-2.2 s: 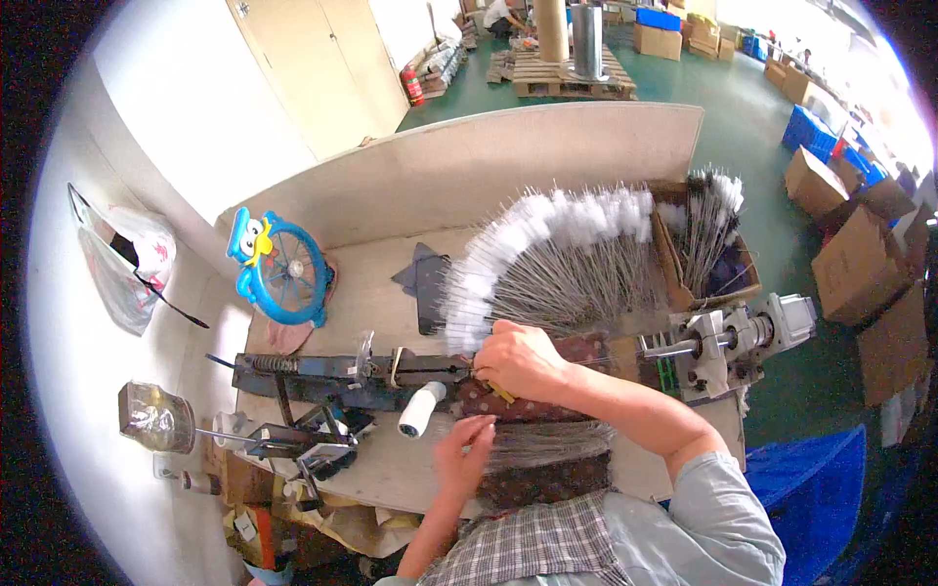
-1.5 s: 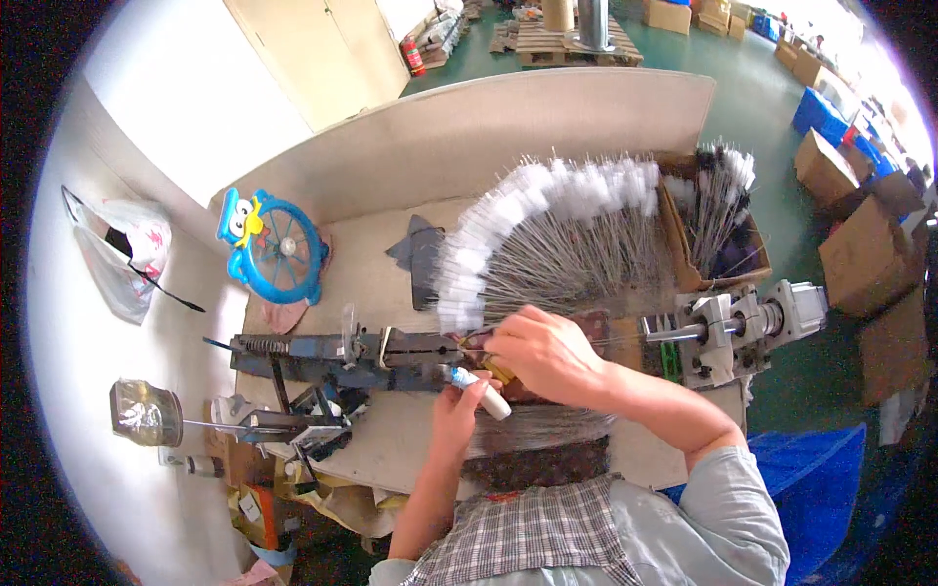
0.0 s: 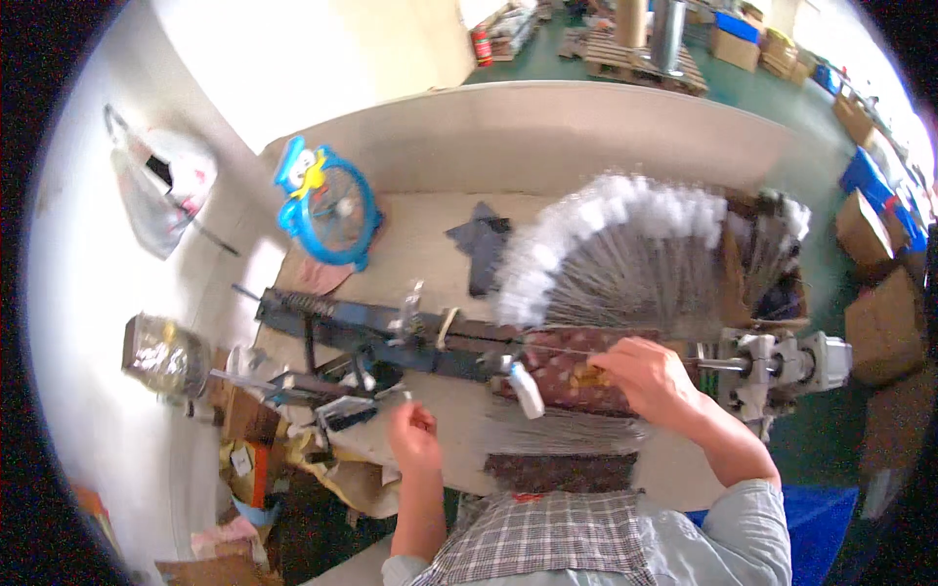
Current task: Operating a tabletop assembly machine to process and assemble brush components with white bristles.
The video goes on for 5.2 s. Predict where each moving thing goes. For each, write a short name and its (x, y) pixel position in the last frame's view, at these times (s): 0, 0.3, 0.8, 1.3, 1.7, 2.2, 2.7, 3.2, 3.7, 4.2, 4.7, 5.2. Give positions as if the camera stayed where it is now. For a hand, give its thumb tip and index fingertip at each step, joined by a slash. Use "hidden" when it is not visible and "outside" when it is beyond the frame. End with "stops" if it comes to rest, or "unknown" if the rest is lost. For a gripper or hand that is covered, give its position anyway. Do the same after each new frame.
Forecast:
small yellow grooved block: (589, 377) (613, 351) (610, 368) (564, 352) (557, 355) hidden hidden hidden hidden (555, 361) stops
metal brush stem wire: (583, 352) (599, 355) (602, 356) (607, 349) (653, 360) (659, 359) (659, 359) (660, 357) (663, 362) (622, 354) (605, 353) (635, 355)
white bristle tuft: (407, 396) (593, 354) (564, 347) (549, 348) (552, 350) (552, 351) (551, 348) (551, 348) (552, 351) (556, 349) (585, 350) (585, 350)
left hand: (399, 400)/(407, 405) (573, 365)/(581, 367) (552, 358)/(557, 358) (542, 356)/(552, 365) (512, 353)/(538, 347) (537, 356)/(541, 353) (538, 356)/(543, 350) (536, 354)/(543, 353) (548, 357)/(545, 352) (529, 349)/(547, 346) (502, 366)/(545, 356) (330, 428)/(347, 425)
right hand: (608, 376)/(600, 363) (625, 358)/(621, 343) (628, 369)/(620, 356) (563, 346)/(563, 335) (552, 365)/(557, 340) (562, 366)/(558, 347) (563, 363)/(559, 341) (565, 366)/(565, 342) (568, 365)/(567, 346) (589, 360)/(591, 341) (613, 376)/(608, 361) (623, 432)/(623, 427)

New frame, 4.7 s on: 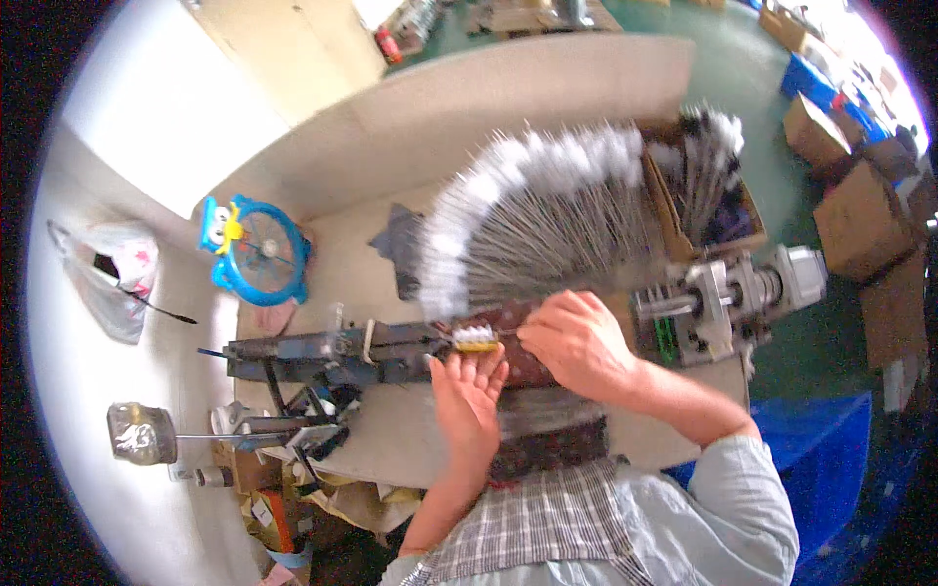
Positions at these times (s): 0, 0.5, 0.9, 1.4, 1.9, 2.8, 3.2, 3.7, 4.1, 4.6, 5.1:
white clamp lever handle: (474, 381) (474, 381) (474, 381) (460, 367) (382, 388) (382, 388) (382, 388) (467, 382) (457, 379) (447, 380) (447, 380)
small yellow grooved block: (478, 346) (478, 346) (478, 346) (478, 346) (478, 346) (478, 346) (478, 346) (478, 346) (485, 354) (493, 363) (522, 329)
metal brush stem wire: (516, 331) (549, 326) (549, 326) (549, 326) (549, 326) hidden hidden hidden hidden hidden hidden
metal brush stem wire: hidden hidden hidden hidden (718, 176) (465, 356) (571, 318) (568, 319) (551, 325) (551, 325) (508, 330)
white bristle tuft: hidden hidden hidden hidden hidden hidden hidden hidden hidden (347, 412) (492, 347)
left hand: (430, 365)/(475, 344) (314, 459)/(330, 453) (308, 470)/(320, 461) (490, 370)/(508, 376) (549, 384)/(562, 393) (512, 380)/(508, 362) (391, 378)/(433, 384) (476, 362)/(481, 366) (466, 383)/(453, 382) (347, 415)/(357, 417) (491, 359)/(498, 355)
right hand: (540, 350)/(530, 337) (582, 400)/(582, 394) (598, 394)/(608, 387) (631, 391)/(626, 383) (748, 310)/(735, 293) (512, 352)/(514, 347) (463, 343)/(466, 340) (507, 354)/(497, 345) (496, 363)/(485, 352) (513, 371)/(497, 356) (538, 329)/(536, 313)

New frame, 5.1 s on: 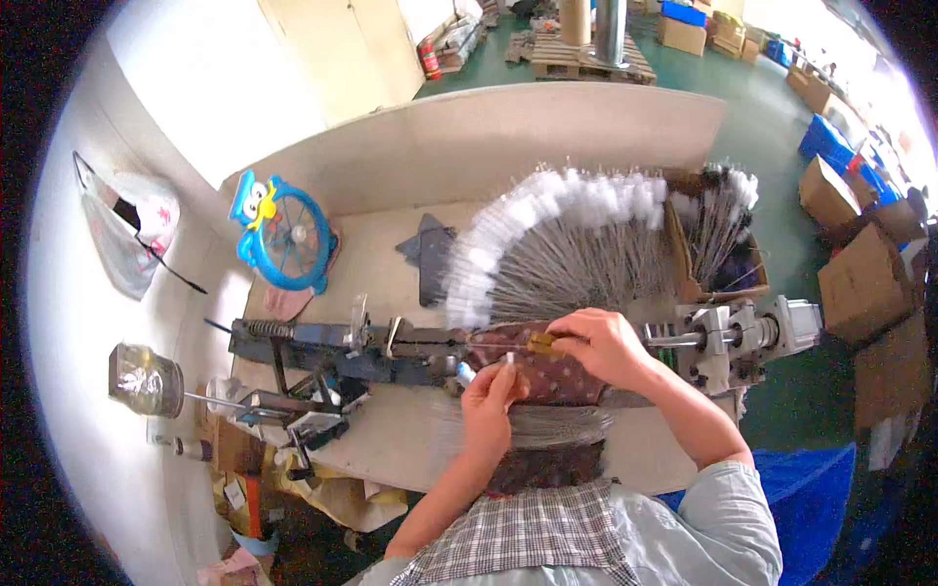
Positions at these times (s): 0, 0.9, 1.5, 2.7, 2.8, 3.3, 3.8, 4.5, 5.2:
small yellow grooved block: (544, 344) (498, 341) hidden hidden hidden hidden hidden (506, 358) (506, 358)
metal brush stem wire: (525, 346) (560, 341) (590, 347) (565, 343) (565, 342) (598, 345) (604, 344) (547, 349) (570, 345)
white bristle tuft: (510, 359) (486, 344) (482, 345) (486, 345) (489, 345) (486, 346) (488, 345) (499, 347) (507, 346)
left hand: (508, 371)/(514, 368) (483, 352)/(492, 359) (466, 355)/(481, 348) (492, 356)/(490, 349) (494, 356)/(491, 349) (482, 351)/(489, 355) (494, 355)/(493, 347) (443, 361)/(492, 348) (304, 453)/(315, 450)
right hand: (558, 346)/(557, 332) (503, 341)/(506, 336) (489, 362)/(489, 334) (517, 364)/(511, 343) (519, 362)/(512, 341) (505, 362)/(498, 341) (514, 360)/(508, 340) (539, 362)/(536, 352) (577, 429)/(576, 415)

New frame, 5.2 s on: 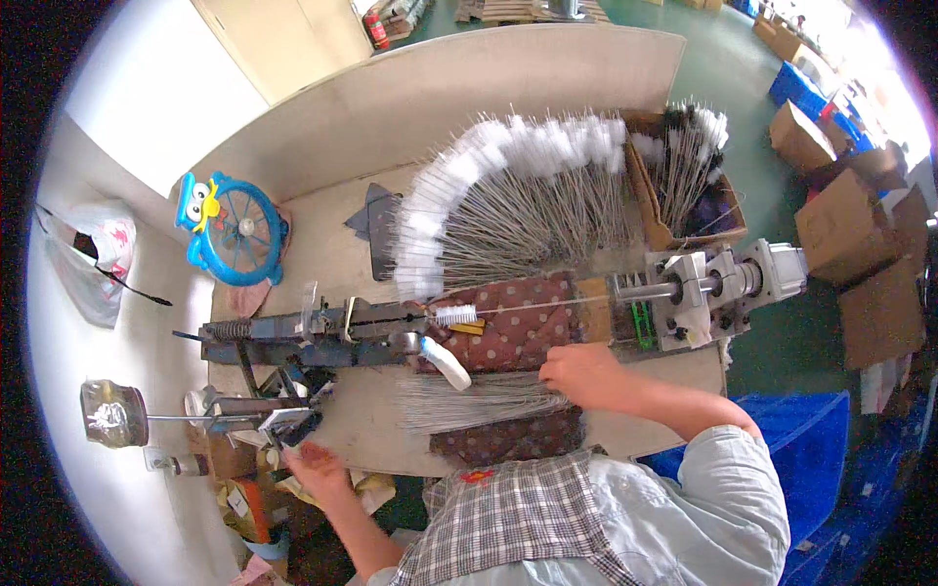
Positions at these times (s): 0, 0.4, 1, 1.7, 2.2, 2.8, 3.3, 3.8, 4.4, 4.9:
white clamp lever handle: (446, 363) (446, 363) (448, 358) (415, 369) stops
metal brush stem wire: (528, 305) (528, 305) (528, 305) (524, 303) (509, 293) hidden hidden hidden hidden hidden
metal brush stem wire: hidden hidden hidden hidden hidden (522, 292) (534, 292) (531, 316) (480, 302) (527, 298)
white bristle tuft: (456, 315) (456, 315) (456, 315) (474, 313) (473, 298) hidden hidden hidden hidden hidden
left hand: (287, 449)/(297, 444) (278, 456)/(295, 452) (461, 351)/(456, 347) (583, 314)/(581, 286) (564, 293)/(561, 293) (524, 377)/(529, 361) (462, 358)/(443, 344) (562, 329)/(553, 327) (441, 431)/(438, 434) (435, 365)/(462, 381)
right hand: (554, 392)/(550, 377) (543, 393)/(543, 374) (571, 364)/(570, 360) (580, 364)/(567, 359) (581, 375)/(574, 368) (605, 284)/(605, 278) (603, 302)/(598, 291) (591, 312)/(588, 306) (538, 305)/(540, 295) (437, 320)/(441, 314)

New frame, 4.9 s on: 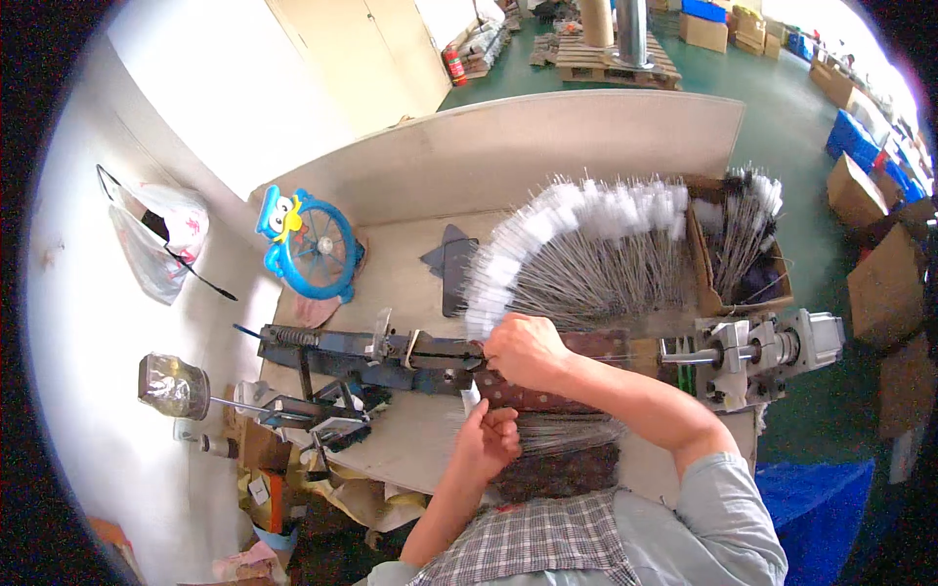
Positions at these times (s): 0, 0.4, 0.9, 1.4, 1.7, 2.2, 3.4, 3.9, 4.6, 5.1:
white clamp lever handle: (471, 398) (500, 401) (491, 398) (501, 399) stops
small yellow grooved block: (520, 370) (520, 370) (520, 370) (517, 375) (527, 374) (541, 389) (540, 353) (519, 363) hidden hidden
metal brush stem wire: (579, 352) (581, 356) (567, 359) (567, 359) (567, 359) (567, 359) (561, 358) (557, 356) (608, 360) (613, 358)
white bristle tuft: hidden hidden hidden hidden hidden (376, 406) (501, 357) (490, 357) (494, 358) (486, 360)
left hand: (486, 402)/(509, 420) (505, 398)/(497, 415) (515, 398)/(509, 397) (367, 459)/(361, 460) (354, 455)/(348, 456) (390, 408)/(402, 410) (507, 369)/(515, 369) (500, 365)/(523, 376) (495, 370)/(502, 369) (507, 375)/(504, 368)
right hand: (495, 362)/(499, 357) (495, 367)/(504, 363) (535, 391)/(521, 381) (529, 384)/(525, 366) (533, 383)/(534, 366) (550, 395)/(544, 380) (555, 359)/(556, 347) (521, 354)/(523, 351) (513, 374)/(508, 361) (522, 378)/(512, 358)

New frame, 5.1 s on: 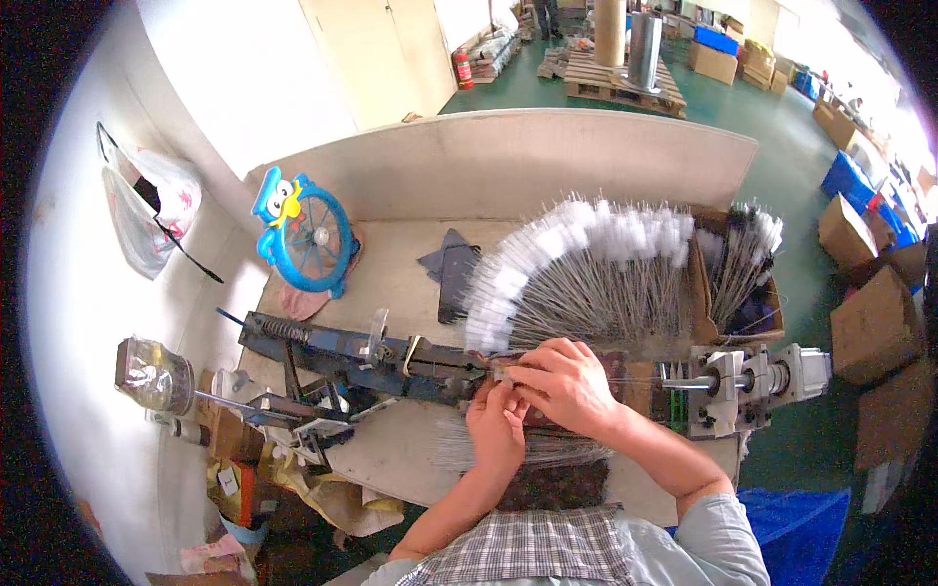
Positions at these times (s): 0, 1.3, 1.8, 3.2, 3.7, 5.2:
white clamp lever handle: (498, 410) (498, 410) (498, 410) (498, 410) (468, 400) (422, 403)
metal brush stem wire: (619, 379) (619, 378) (573, 373) (593, 383) (593, 383) hidden
white bristle tuft: (500, 374) (504, 374) (512, 373) (538, 385) (538, 385) hidden
left hand: (507, 387)/(505, 380) (503, 384)/(503, 384) (504, 379)/(511, 373) (315, 454)/(327, 447) (453, 377)/(482, 386) (455, 416)/(469, 419)
right hand: (526, 392)/(519, 372) (522, 384)/(518, 363) (546, 385)/(543, 366) (647, 453)/(629, 436) (639, 450)/(633, 436) (496, 376)/(502, 372)

